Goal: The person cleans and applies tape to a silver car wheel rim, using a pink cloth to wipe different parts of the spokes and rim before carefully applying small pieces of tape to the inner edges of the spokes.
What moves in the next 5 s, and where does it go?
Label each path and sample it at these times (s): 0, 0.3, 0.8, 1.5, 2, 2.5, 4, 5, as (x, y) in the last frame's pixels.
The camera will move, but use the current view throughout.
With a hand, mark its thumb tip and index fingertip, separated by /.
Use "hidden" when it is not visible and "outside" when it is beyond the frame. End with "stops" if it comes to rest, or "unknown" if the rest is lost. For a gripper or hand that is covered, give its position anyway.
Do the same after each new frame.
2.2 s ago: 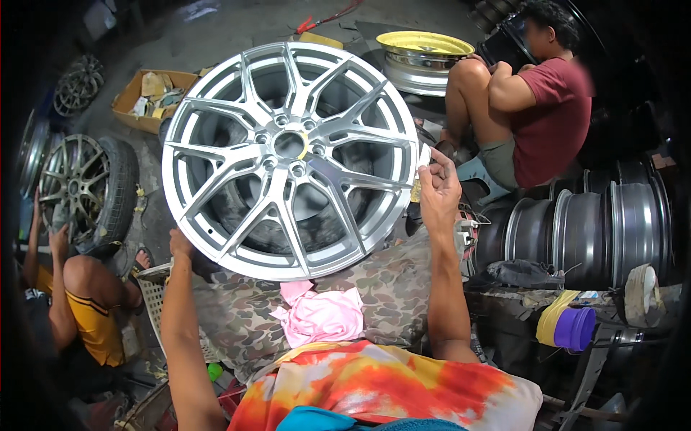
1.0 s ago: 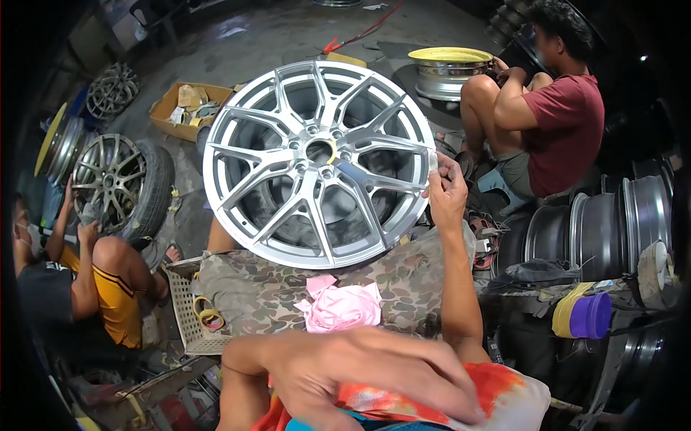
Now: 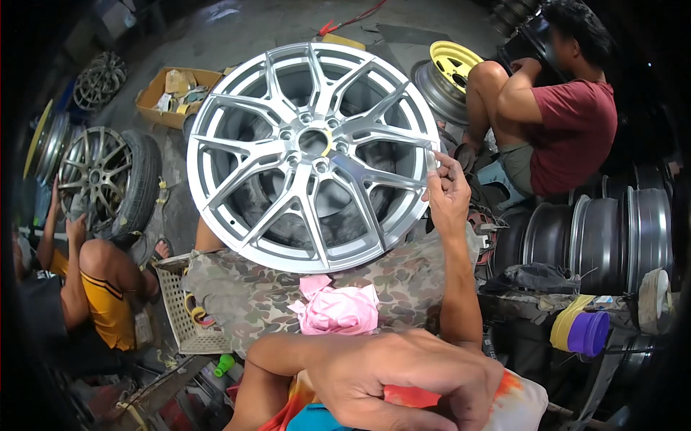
small razor blade: (431, 161) (432, 162) (430, 158) (416, 156) (416, 155) (423, 158) (420, 154) (428, 157)
left hand: outside outside/(419, 426) (407, 427)/(433, 418) outside/(380, 430) outside/(389, 427) (389, 418)/(409, 409) (388, 316)/(377, 324) (390, 323)/(379, 327)
right hand: (432, 171)/(434, 151) (434, 172)/(435, 153) (431, 168)/(432, 151) (418, 165)/(418, 146) (418, 166)/(418, 147) (423, 168)/(424, 150) (420, 164)/(423, 146) (429, 167)/(431, 149)

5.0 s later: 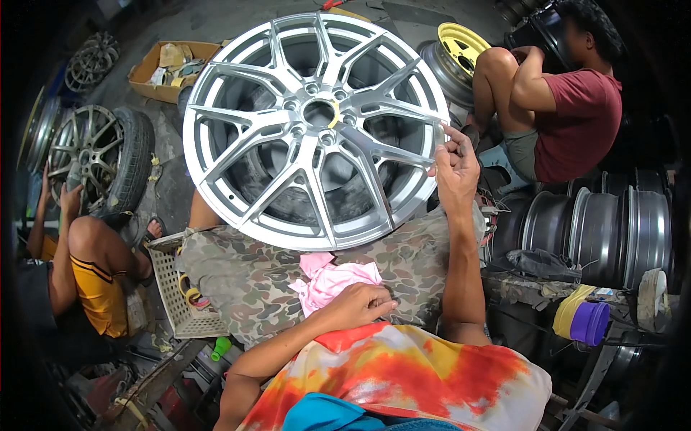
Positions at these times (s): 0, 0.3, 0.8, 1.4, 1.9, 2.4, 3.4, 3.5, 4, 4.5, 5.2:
small razor blade: (439, 134) (462, 146) (452, 139) (452, 139) (450, 139) (450, 138) outside (451, 11) (483, 11) (511, 12) (458, 159)
left hand: (394, 303)/(382, 307) (402, 313)/(391, 313) (406, 307)/(396, 307) (392, 304)/(379, 304) (386, 302)/(373, 302) (386, 302)/(370, 302) (216, 231)/(202, 220) (215, 229)/(202, 217) (212, 226)/(197, 214) (215, 222)/(200, 210) (209, 187)/(201, 180)
right hand: (440, 144)/(443, 126) (460, 153)/(463, 137) (451, 149)/(454, 132) (451, 149)/(454, 132) (450, 149)/(452, 132) (452, 146)/(454, 129) outside (437, 8)/(448, 16) outside (514, 25)/(510, 14) (459, 157)/(461, 151)

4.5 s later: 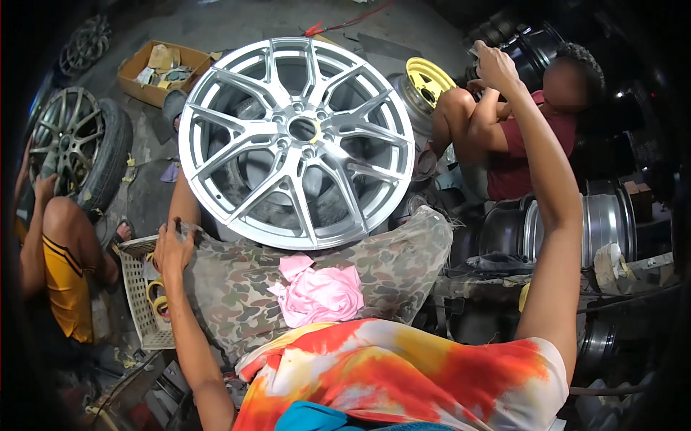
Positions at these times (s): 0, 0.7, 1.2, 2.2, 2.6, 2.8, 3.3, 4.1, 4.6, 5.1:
small razor blade: (475, 51) (417, 180) (414, 163) (412, 170) stops
left hand: (190, 227)/(175, 214) (180, 197)/(172, 189) (176, 199)/(167, 196) (179, 186)/(173, 190) (176, 190)/(170, 190) (179, 191)/(171, 188) (176, 183)/(171, 187) (176, 187)/(171, 187) (175, 189)/(171, 187) (175, 194)/(168, 191)
right hand: (476, 61)/(474, 52) (418, 178)/(419, 172) (412, 167)/(410, 160) (407, 173)/(406, 172) (405, 173)/(402, 174) (406, 174)/(403, 176) (405, 175)/(402, 174) stops

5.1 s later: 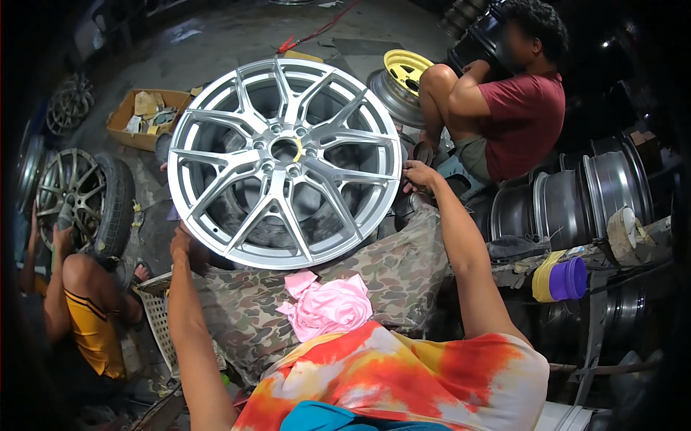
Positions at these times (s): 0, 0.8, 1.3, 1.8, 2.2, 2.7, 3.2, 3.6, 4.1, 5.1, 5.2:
small razor blade: (406, 165) (403, 169) (407, 171) (408, 170) (402, 168) (408, 169) (406, 170) (407, 170) (427, 168) (420, 165) (422, 164)
right hand: (401, 170)/(397, 169) (401, 171)/(399, 170) (398, 173)/(396, 172) (403, 174)/(400, 172) (399, 174)/(396, 172) (404, 173)/(401, 172) (402, 173)/(401, 174) (404, 171)/(402, 173) (421, 166)/(419, 169) (419, 165)/(415, 164) (421, 163)/(417, 162)

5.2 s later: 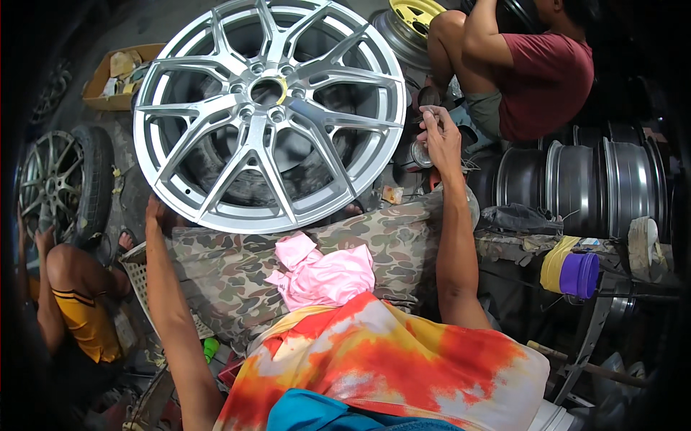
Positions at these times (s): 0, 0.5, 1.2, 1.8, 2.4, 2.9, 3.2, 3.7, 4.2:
pink cloth: (324, 275) (324, 275) (324, 275) (312, 279) (408, 230) (354, 230) (289, 274) (376, 229) (333, 219)
small razor blade: (428, 111) (441, 115) hidden hidden hidden hidden (416, 280) stops
left hand: (163, 191)/(159, 192) (180, 202)/(176, 200) (316, 138)/(285, 114) (322, 147)/(316, 130) (357, 234)/(359, 198) (302, 243)/(294, 249) (211, 202)/(256, 224) (299, 265)/(318, 256) (267, 259)/(280, 252)
right hand: (427, 110)/(423, 108) (439, 119)/(437, 108) (394, 263)/(391, 242) (343, 301)/(331, 285) (435, 199)/(403, 183) (411, 196)/(401, 185) (316, 309)/(303, 279) (383, 238)/(383, 202) (343, 223)/(332, 209)

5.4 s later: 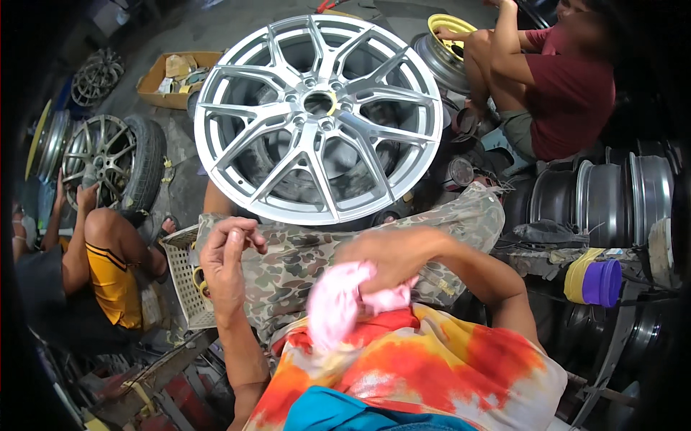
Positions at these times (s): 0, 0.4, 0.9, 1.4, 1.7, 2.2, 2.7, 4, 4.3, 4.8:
pink cloth: (348, 298) (354, 296) (351, 279) (325, 243) (325, 252) (342, 266) (324, 275) (290, 269) stops
green soda bottle: (232, 341) (232, 341) (232, 341) (232, 341) (232, 341) (232, 341) (241, 335) (202, 325) (198, 325) (194, 322)
left hand: (237, 229)/(250, 221) (329, 286)/(311, 283) (351, 277)/(353, 257) (289, 235)/(285, 223) (283, 223)/(274, 232) (216, 285)/(212, 287) (241, 336)/(229, 330) (233, 312)/(221, 298) (230, 315)/(219, 301) (227, 319)/(219, 300)
right hand: (361, 292)/(339, 275) (357, 276)/(352, 266) (341, 257)/(338, 240) (362, 232)/(356, 220) (378, 270)/(366, 254) (354, 278)/(333, 226) (321, 312)/(312, 287) (261, 304)/(241, 299) (258, 306)/(245, 301) (262, 309)/(245, 303)

